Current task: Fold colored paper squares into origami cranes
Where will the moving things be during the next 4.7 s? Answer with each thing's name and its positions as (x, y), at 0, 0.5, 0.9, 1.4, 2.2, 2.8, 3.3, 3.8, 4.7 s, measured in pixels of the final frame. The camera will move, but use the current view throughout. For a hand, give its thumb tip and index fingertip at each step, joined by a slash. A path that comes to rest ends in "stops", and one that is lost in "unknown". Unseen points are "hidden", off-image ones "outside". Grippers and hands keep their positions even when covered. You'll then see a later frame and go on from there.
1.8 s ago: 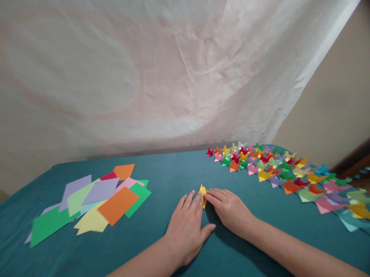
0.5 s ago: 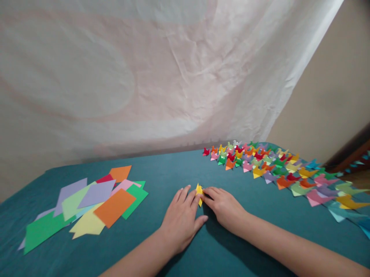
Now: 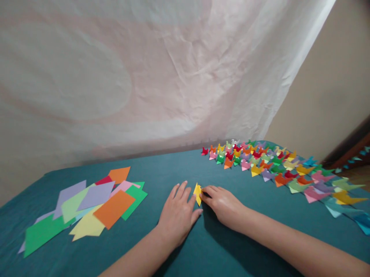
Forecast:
left hand: (202, 210)/(198, 196) (201, 213)/(198, 195) (202, 212)/(199, 196) (203, 213)/(200, 196) (203, 212)/(200, 195) (205, 213)/(202, 195) (206, 216)/(203, 197) (206, 219)/(205, 201) (207, 222)/(204, 201)
right hand: (207, 203)/(201, 198) (207, 204)/(199, 196) (205, 201)/(198, 195) (206, 201)/(199, 196) (203, 196)/(198, 191) (202, 196)/(197, 191) (203, 196)/(198, 192) (207, 198)/(196, 192) (208, 203)/(199, 197)

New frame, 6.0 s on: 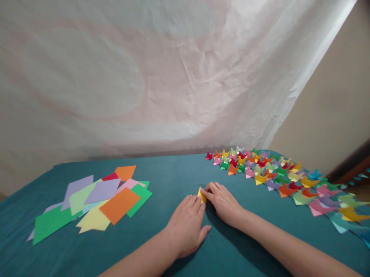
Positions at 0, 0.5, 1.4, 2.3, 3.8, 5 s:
left hand: (213, 227)/(208, 203) (208, 216)/(206, 208) (196, 200)/(199, 195) (200, 201)/(196, 184) (197, 202)/(200, 204) (199, 206)/(200, 207)
right hand: (209, 198)/(201, 193) (217, 198)/(204, 191) (206, 196)/(207, 200) (204, 198)/(204, 202) (205, 203)/(205, 209) (205, 203)/(206, 208)

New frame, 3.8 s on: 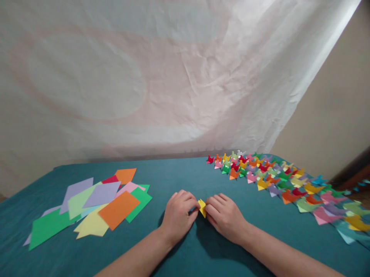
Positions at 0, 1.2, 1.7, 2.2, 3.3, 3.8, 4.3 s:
left hand: (198, 208)/(201, 210) (200, 212)/(201, 213) (200, 208)/(198, 210) (200, 209)/(204, 198) (198, 229)/(207, 213) (198, 229)/(207, 213) unknown
right hand: (207, 210)/(207, 215) (207, 209)/(207, 214) (207, 208)/(208, 213) (207, 208)/(209, 211) (213, 212)/(202, 212) (213, 215)/(202, 214) (209, 217)/(202, 215)

